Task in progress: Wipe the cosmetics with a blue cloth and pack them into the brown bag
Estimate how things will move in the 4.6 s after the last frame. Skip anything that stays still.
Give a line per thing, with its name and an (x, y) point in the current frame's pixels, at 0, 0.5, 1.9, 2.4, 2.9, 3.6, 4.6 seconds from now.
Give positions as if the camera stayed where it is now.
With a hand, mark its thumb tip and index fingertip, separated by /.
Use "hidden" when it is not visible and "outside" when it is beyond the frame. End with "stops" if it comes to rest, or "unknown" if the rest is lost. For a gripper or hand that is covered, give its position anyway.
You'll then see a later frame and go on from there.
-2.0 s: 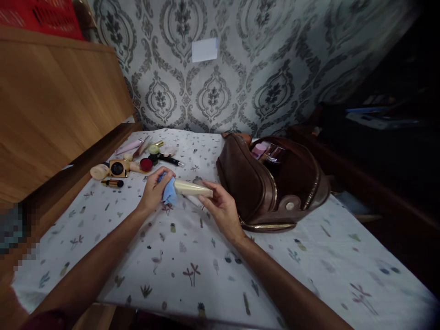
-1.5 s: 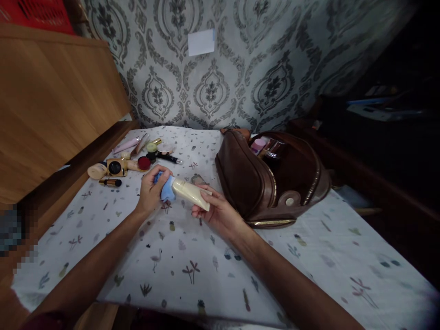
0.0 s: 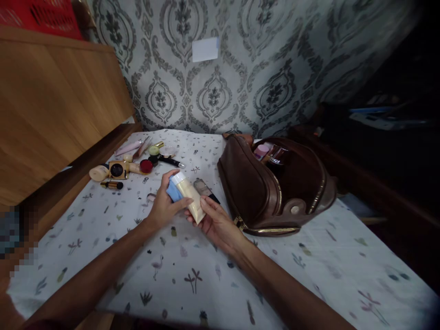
blue cloth: (174, 191) (166, 181) (189, 191) (185, 195) (188, 194) (176, 187) (184, 195)
cream tube with white cap: (189, 196) (186, 200) (192, 203) (200, 203) (200, 204) (201, 188) (199, 191)
left hand: (192, 197)/(178, 173) (178, 181)/(169, 168) (188, 195)/(194, 191) (186, 191)/(189, 191) (195, 210)/(197, 184) (182, 192)/(182, 177) (192, 195)/(190, 194)
right hand: (201, 200)/(197, 202) (190, 210)/(190, 204) (192, 208)/(194, 191) (206, 193)/(205, 193) (206, 194)/(207, 188) (210, 192)/(215, 189) (193, 206)/(199, 190)

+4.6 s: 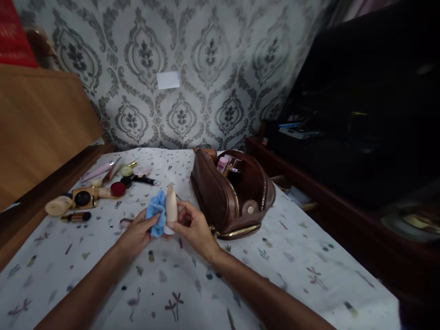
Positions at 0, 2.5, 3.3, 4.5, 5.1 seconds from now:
blue cloth: (157, 214) (217, 200) (217, 201) (141, 218) (147, 217)
dark red lip gloss with silver cap: (126, 222) (126, 222) (126, 222) (147, 230) (160, 240)
left hand: (164, 213)/(164, 212) (212, 201)/(228, 189) (211, 203)/(227, 189) (138, 222)/(147, 214) (147, 223)/(152, 216)
right hand: (166, 223)/(172, 206) (213, 160)/(210, 158) (220, 150)/(217, 154) (176, 224)/(174, 219) (160, 246)/(160, 233)

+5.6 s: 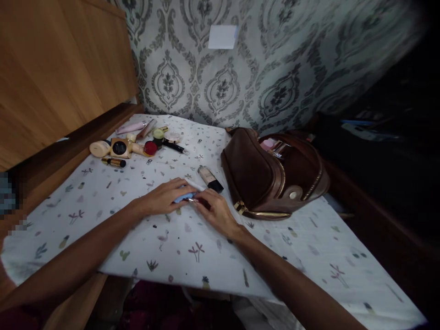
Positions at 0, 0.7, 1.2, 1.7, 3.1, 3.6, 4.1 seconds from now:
blue cloth: (183, 198) (180, 187) (178, 184) (190, 191) (182, 194) (182, 190) (200, 188)
dark red lip gloss with silver cap: (197, 201) (200, 191) (193, 187) (198, 189) (215, 186) (244, 185) (276, 177)
left hand: (189, 201)/(199, 193) (189, 175)/(190, 182) (194, 187)/(188, 190) (202, 211)/(200, 176) (195, 192)/(192, 186) (193, 183)/(187, 181) (211, 171)/(203, 170)
right hand: (194, 201)/(192, 200) (199, 198)/(196, 194) (193, 196)/(191, 197) (196, 194)/(196, 178) (221, 187)/(207, 183) (217, 187)/(221, 185) (242, 179)/(249, 179)

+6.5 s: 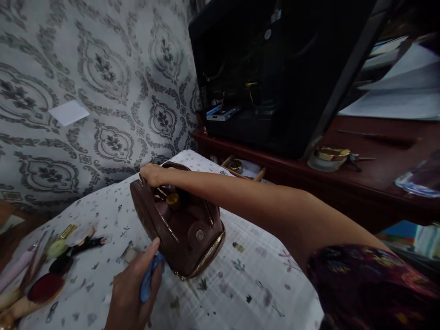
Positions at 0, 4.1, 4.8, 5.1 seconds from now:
blue cloth: (150, 277) hidden (68, 325) (110, 320)
beige bottle with navy cap: hidden (97, 310) (109, 311) (124, 325)

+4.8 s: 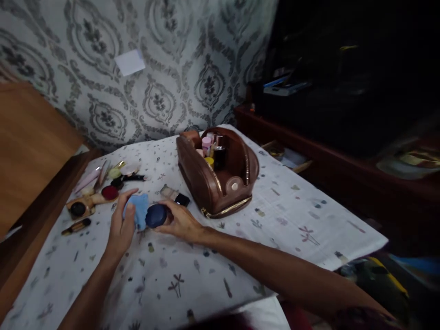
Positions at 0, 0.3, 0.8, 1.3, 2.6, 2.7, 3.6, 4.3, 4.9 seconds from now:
blue cloth: (139, 210) (160, 219) (150, 219) (146, 221) (150, 220) (149, 220) (153, 220) (142, 223) (141, 215)
beige bottle with navy cap: (157, 216) (165, 227) (160, 224) (156, 224) (160, 226) (159, 227) (160, 225) (159, 218) (156, 219)
left hand: (131, 202)/(139, 193) (162, 215)/(166, 203) (151, 211)/(154, 209) (146, 210)/(152, 210) (154, 216)/(157, 212) (154, 216)/(156, 213) (159, 224)/(158, 212) (152, 227)/(153, 204) (148, 217)/(153, 208)
right hand: (152, 233)/(155, 206) (154, 232)/(155, 218) (154, 240)/(155, 216) (153, 242)/(153, 212) (152, 241)/(151, 209) (153, 239)/(151, 208) unknown

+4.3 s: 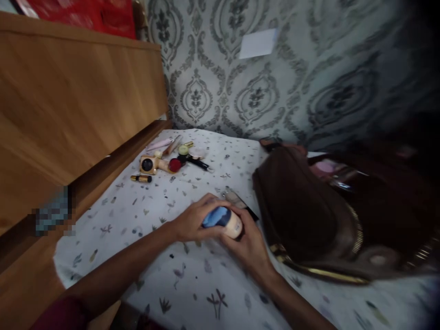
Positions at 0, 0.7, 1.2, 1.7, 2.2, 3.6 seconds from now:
blue cloth: (214, 217) (211, 206) (204, 212) (203, 212) (206, 211) (207, 211)
beige bottle with navy cap: (230, 223) (226, 221) (223, 216) (226, 213) (228, 214) (231, 214)
left hand: (227, 231)/(232, 206) (224, 215)/(223, 206) (219, 212)/(225, 199) (220, 218)/(225, 197) (223, 217)/(226, 197) (226, 215)/(223, 200)

